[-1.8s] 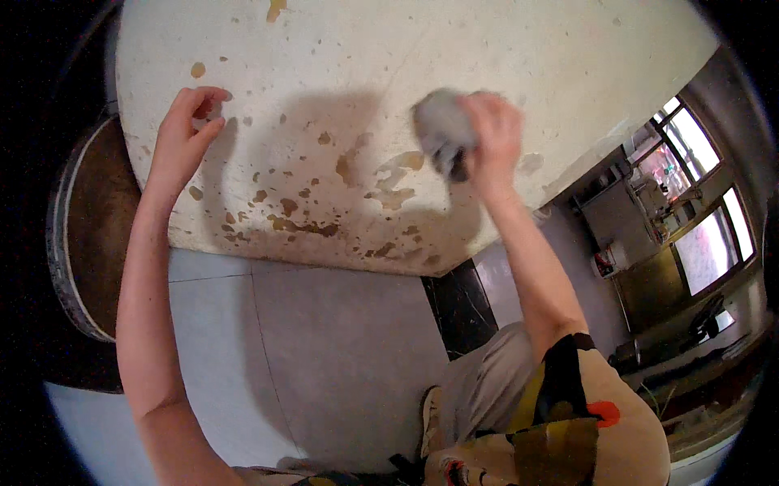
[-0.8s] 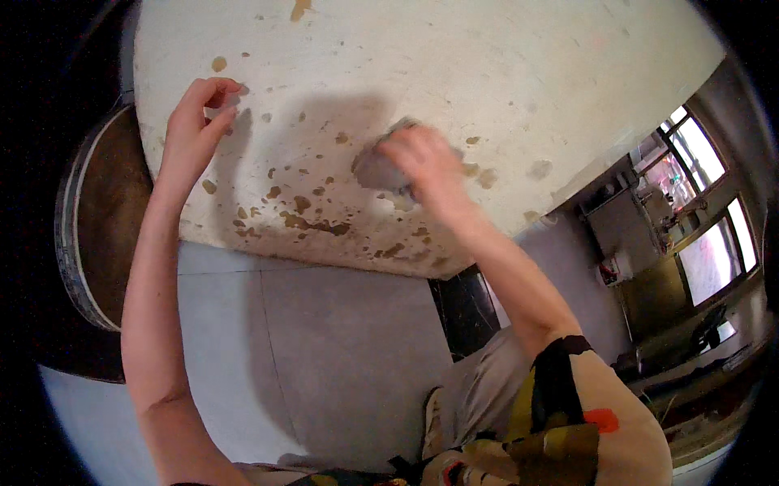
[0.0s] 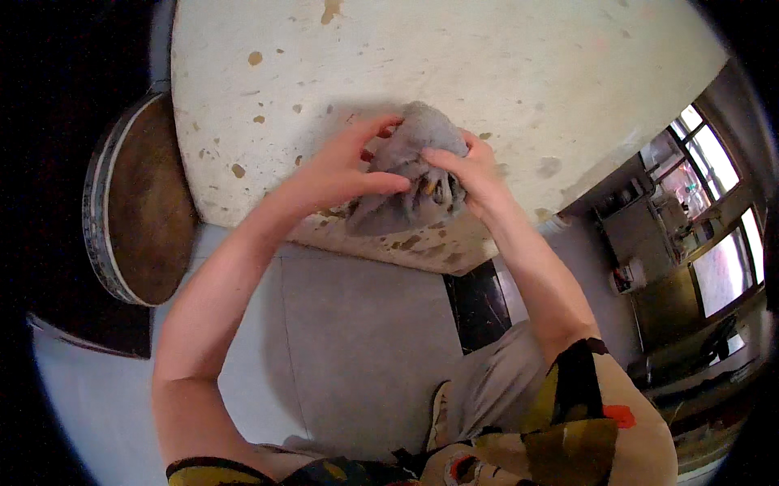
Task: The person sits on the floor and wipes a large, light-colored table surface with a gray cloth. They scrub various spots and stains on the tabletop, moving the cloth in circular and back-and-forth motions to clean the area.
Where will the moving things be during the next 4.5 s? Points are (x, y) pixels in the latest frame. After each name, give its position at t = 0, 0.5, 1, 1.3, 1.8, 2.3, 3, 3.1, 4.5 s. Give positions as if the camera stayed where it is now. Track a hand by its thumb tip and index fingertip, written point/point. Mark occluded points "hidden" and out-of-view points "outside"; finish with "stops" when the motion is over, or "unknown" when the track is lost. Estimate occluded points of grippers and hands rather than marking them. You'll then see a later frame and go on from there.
gray cloth: (411, 170) (447, 143) (461, 118) (463, 114) (457, 114) (429, 123) (440, 77) (500, 24) (412, 140)
left hand: (396, 171)/(403, 123) (377, 130)/(401, 89) (371, 111)/(387, 87) (340, 101)/(350, 80) (283, 81)/(288, 70) (276, 94)/(282, 80) (280, 106)/(284, 88) (281, 107)/(282, 91) (273, 121)/(276, 102)
right hand: (427, 149)/(428, 133) (460, 143)/(453, 117) (458, 153)/(454, 112) (485, 140)/(463, 110) (476, 141)/(458, 112) (454, 145)/(433, 120) (471, 102)/(449, 68) (508, 54)/(496, 12) (437, 155)/(415, 124)

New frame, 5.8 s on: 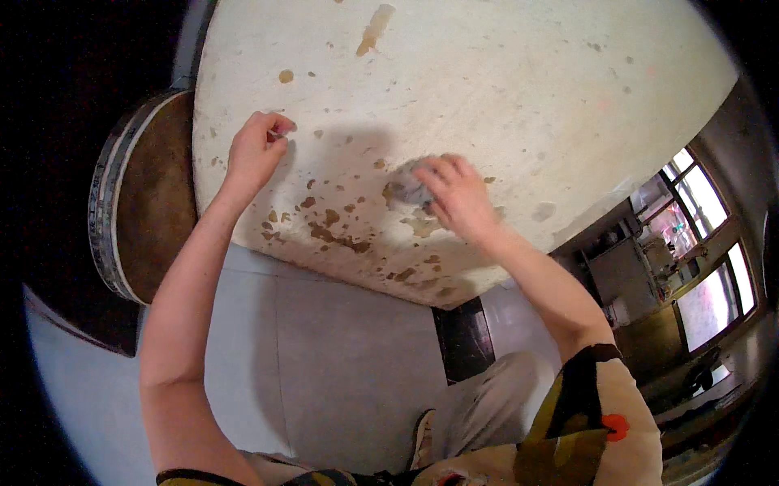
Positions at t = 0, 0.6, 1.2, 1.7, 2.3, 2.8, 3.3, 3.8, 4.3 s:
gray cloth: (413, 183) (415, 159) (436, 136) (395, 179) (394, 180) (428, 109) (425, 99) (425, 93) (391, 128)
small thin white stick: (276, 135) (273, 143) (272, 142) (271, 142) (264, 142) (262, 140) (248, 142) (244, 140) (252, 142)
right hand: (437, 197)/(418, 166) (442, 174)/(427, 141) (462, 151)/(448, 115) (423, 180)/(403, 154) (429, 177)/(408, 152) (436, 139)/(422, 111) (443, 119)/(433, 83) (443, 109)/(431, 75) (420, 133)/(400, 103)

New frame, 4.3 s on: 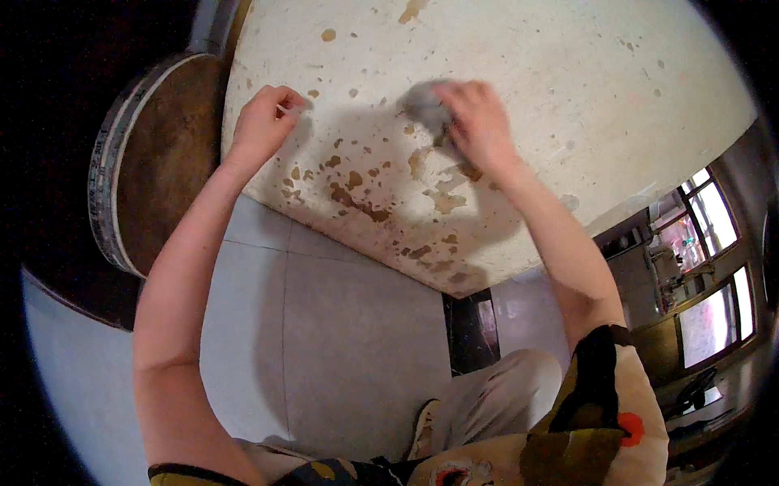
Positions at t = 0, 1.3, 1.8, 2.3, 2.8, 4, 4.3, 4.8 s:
gray cloth: (430, 108) (482, 61) (436, 102) (386, 169) (366, 154) (345, 153) (375, 72) (340, 137)
left hand: (291, 110)/(296, 98) (285, 112)/(289, 102) (292, 112)/(292, 100) (294, 112)/(295, 104) (291, 109)/(289, 98) (283, 114)/(283, 102) (277, 115)/(277, 103) (285, 123)/(286, 107)
right hand: (458, 117)/(442, 85) (495, 78)/(487, 43) (469, 112)/(449, 81) (408, 161)/(391, 146) (394, 151)/(378, 134) (373, 147)/(351, 134) (403, 70)/(385, 49) (365, 128)/(342, 116)

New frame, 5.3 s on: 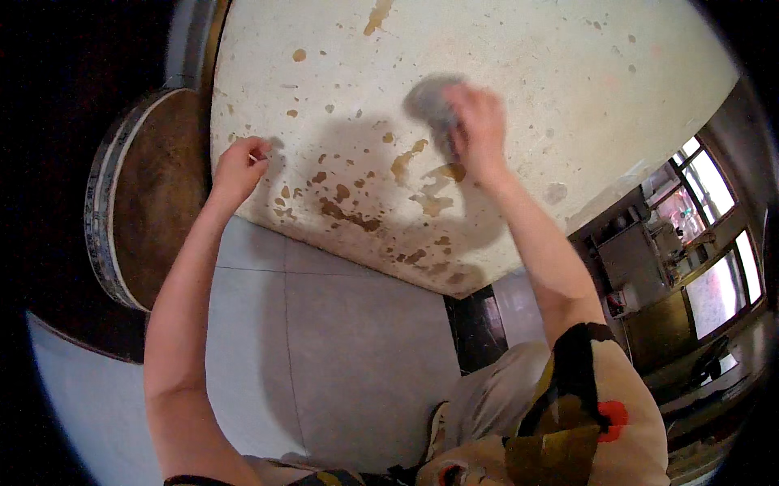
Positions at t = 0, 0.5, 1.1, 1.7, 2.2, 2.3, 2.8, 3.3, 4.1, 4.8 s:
gray cloth: (437, 106) (534, 88) (516, 112) (503, 145) (492, 146) (501, 139) (445, 124) (495, 78) (467, 156) (502, 175)
right hand: (459, 120)/(446, 95) (544, 105)/(549, 73) (535, 129)/(528, 96) (527, 152)/(516, 120) (523, 145)/(507, 120) (527, 142)/(510, 118) (477, 127)/(457, 104) (511, 93)/(504, 63) (490, 171)/(478, 148) (520, 189)/(515, 165)

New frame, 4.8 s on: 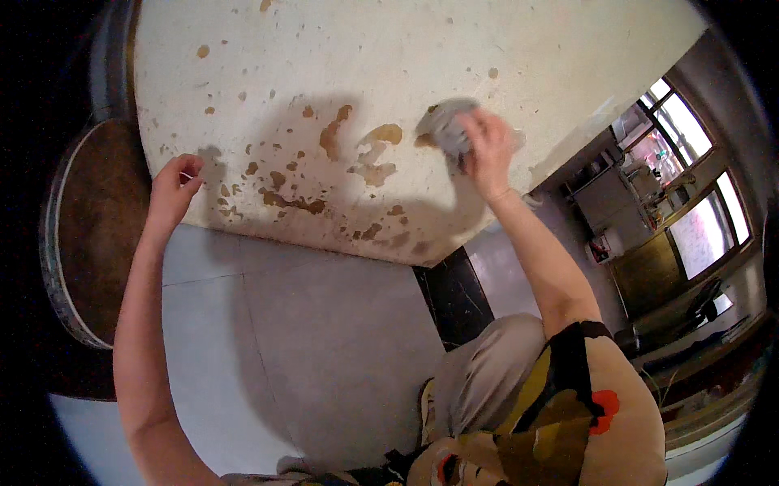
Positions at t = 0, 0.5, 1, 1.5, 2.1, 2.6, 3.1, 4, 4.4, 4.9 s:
gray cloth: (449, 129) (485, 77) (500, 92) (452, 144) (448, 194) (449, 190) (530, 148) (460, 213) (501, 174) (521, 172)
small thin white stick: (187, 176) (176, 176) (174, 180) (182, 177) (185, 167) (176, 167) (171, 170) (180, 156) (171, 164) (182, 159)
left hand: (192, 176)/(196, 158) (185, 176)/(188, 158) (182, 179)/(187, 162) (191, 177)/(193, 161) (192, 168)/(196, 154) (186, 166)/(190, 150) (182, 169)/(186, 155) (189, 154)/(192, 142) (184, 157)/(189, 143) (195, 157)/(200, 144)
right hand: (473, 141)/(462, 114) (493, 101)/(498, 67) (501, 110)/(508, 81) (482, 151)/(467, 127) (468, 191)/(450, 179) (471, 183)/(456, 171) (530, 158)/(550, 141) (473, 214)/(472, 193) (499, 172)/(521, 165) (520, 160)/(529, 159)

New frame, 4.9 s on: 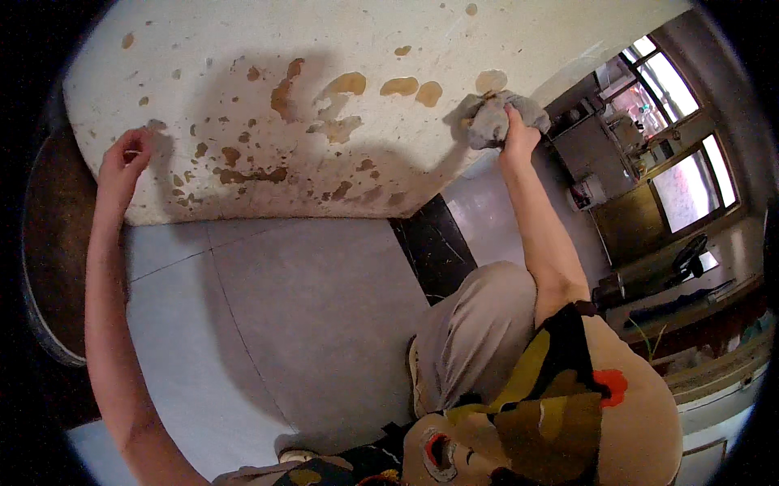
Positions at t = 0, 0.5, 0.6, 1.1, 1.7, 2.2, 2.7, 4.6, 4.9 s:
gray cloth: (502, 119) (510, 112) (504, 125) (502, 141) (511, 142) (518, 126) (522, 112) (437, 197) (451, 173)
small thin white stick: (131, 152) (130, 155) (127, 156) (127, 150) (134, 144) (123, 152) (111, 157) hidden hidden
left hand: (144, 146)/(148, 131) (140, 150)/(144, 133) (138, 150)/(142, 133) (136, 148)/(139, 132) (144, 140)/(147, 123) (133, 146)/(137, 131) (121, 146)/(125, 133) (124, 146)/(126, 133) (115, 146)/(117, 134)
right hand: (501, 107)/(510, 105) (511, 102)/(518, 101) (507, 115)/(519, 114) (506, 126)/(516, 132) (513, 123)/(527, 124) (516, 109)/(539, 107) (524, 95)/(553, 97) (453, 171)/(454, 175) (471, 154)/(470, 155)

